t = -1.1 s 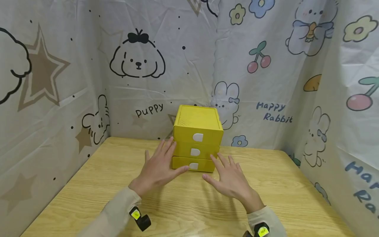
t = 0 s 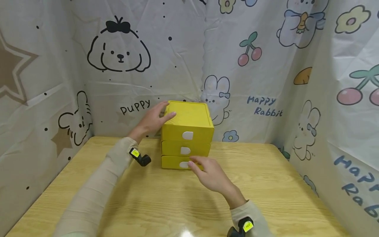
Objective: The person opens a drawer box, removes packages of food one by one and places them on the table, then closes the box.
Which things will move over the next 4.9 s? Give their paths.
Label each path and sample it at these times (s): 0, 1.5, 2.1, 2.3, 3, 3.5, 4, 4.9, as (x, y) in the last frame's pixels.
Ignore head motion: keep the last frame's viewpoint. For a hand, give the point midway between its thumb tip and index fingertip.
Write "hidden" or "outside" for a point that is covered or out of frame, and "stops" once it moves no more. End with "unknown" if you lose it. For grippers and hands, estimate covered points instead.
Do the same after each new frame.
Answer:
right hand: (188, 159) (186, 133) (184, 134) (183, 134) (184, 134) (184, 135) stops

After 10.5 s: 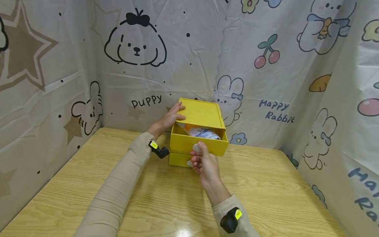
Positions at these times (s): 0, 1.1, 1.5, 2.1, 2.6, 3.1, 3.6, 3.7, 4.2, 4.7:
yellow top drawer with white handle: (199, 138) (199, 140) (199, 140) (199, 141) (200, 141) (200, 143) (200, 144) stops
right hand: (195, 146) (195, 149) (195, 150) (195, 152) (195, 152) (196, 154) (196, 156) (196, 156) (196, 159) (196, 162)

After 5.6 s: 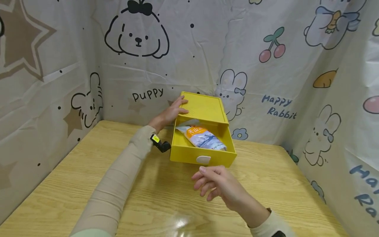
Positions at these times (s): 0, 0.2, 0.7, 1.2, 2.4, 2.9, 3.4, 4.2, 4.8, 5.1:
blue, white and orange food package: (202, 138) (202, 138) (202, 138) (203, 135) (204, 135) (208, 135) (225, 134) (260, 118) (260, 125) (257, 134)
right hand: (196, 172) (202, 156) (204, 128) (204, 132) (202, 129) (205, 127) (221, 126) (256, 108) (259, 120) (257, 129)

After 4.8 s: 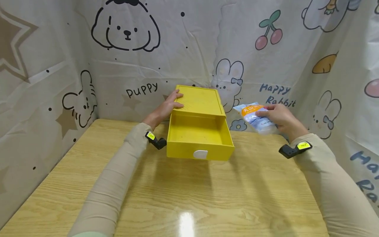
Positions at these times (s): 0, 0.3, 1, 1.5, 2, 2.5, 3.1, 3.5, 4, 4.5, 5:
blue, white and orange food package: (256, 117) (255, 125) (244, 143) (243, 144) (242, 145) (241, 144) (242, 144) (242, 145) (241, 145) (245, 147) (245, 147)
right hand: (256, 112) (255, 121) (246, 139) (245, 140) (244, 141) (245, 140) (244, 140) (245, 141) (244, 140) (240, 133) (237, 130)

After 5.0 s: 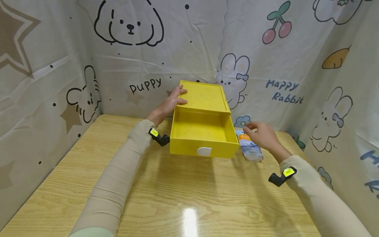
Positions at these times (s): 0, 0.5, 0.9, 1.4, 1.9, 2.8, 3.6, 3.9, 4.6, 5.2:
right hand: (242, 127) (240, 126) (239, 123) (237, 119) (230, 126) (211, 146) (199, 162) (200, 156) (201, 152) (202, 149)

